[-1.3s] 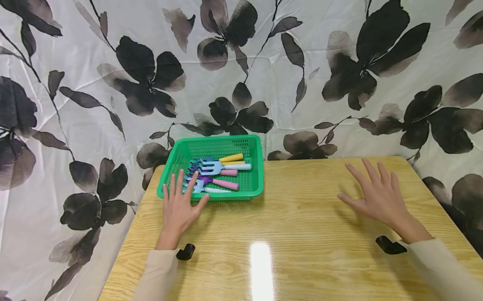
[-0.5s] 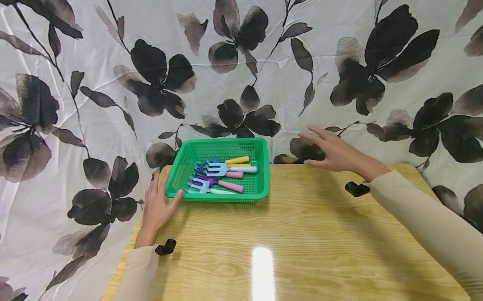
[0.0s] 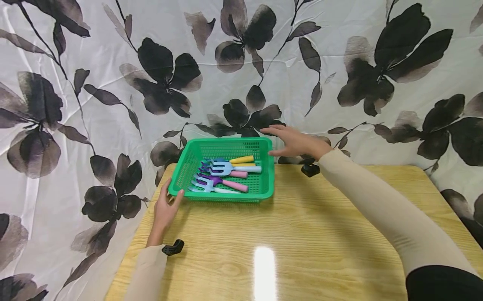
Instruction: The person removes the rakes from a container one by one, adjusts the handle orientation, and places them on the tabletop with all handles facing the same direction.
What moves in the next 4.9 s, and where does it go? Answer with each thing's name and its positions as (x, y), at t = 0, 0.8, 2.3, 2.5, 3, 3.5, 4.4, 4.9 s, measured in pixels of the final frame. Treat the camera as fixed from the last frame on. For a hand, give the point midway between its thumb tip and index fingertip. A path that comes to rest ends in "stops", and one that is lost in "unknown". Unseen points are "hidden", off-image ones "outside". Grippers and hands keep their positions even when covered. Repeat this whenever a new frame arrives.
light blue hand rake: (235, 169) (233, 169) (232, 158) (238, 152) (274, 149) (322, 156) (381, 178) (378, 181)
right hand: (271, 143) (240, 164) (246, 160) (251, 155) (291, 154) (337, 163) (392, 187) (389, 189)

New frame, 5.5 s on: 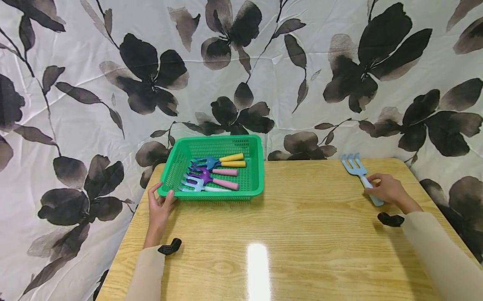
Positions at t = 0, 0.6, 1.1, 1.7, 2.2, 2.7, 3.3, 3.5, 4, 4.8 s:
right hand: (373, 186) (371, 167) (341, 158) (287, 144) (245, 145) (225, 159) (209, 188) (214, 191) (217, 190) (216, 187)

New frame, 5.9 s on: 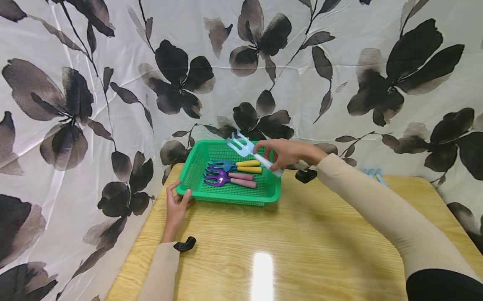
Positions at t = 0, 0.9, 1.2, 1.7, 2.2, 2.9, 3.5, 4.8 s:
light blue hand rake: (256, 156) (328, 165) (347, 173) (359, 185) (359, 189) stops
right hand: (268, 163) (339, 175) (357, 184) (369, 195) (367, 199) (365, 199) (368, 183) (283, 142)

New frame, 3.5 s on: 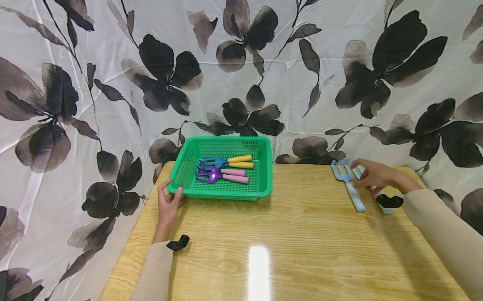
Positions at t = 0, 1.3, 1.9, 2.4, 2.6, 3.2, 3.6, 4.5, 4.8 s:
purple rake with pink handle: (223, 176) (223, 176) (223, 176) (223, 176) (223, 177) (223, 179) (223, 178) (225, 160) (235, 150)
right hand: (357, 177) (272, 137) (230, 151) (229, 170) (231, 176) (234, 181) (234, 180) (237, 164) (247, 155)

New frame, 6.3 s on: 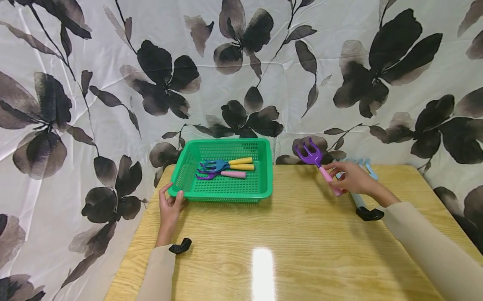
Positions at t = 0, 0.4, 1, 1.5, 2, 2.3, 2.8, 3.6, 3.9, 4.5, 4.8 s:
purple rake with pink handle: (321, 168) (328, 179) (328, 183) stops
right hand: (332, 178) (337, 186) (335, 192) (335, 193) (336, 191) (338, 178) (331, 163) (283, 141) (264, 141) (237, 147) (234, 152)

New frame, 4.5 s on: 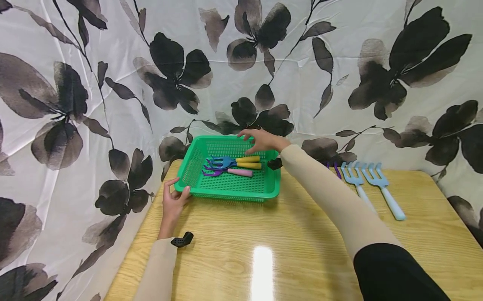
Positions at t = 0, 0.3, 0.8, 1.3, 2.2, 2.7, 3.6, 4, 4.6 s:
blue rake with yellow handle: (236, 160) (236, 160) (237, 160) (237, 162) (237, 156) (248, 146) (324, 144) (363, 163) (407, 204)
right hand: (246, 145) (242, 150) (244, 160) (247, 165) (248, 157) (260, 147) (338, 149) (377, 168) (422, 211)

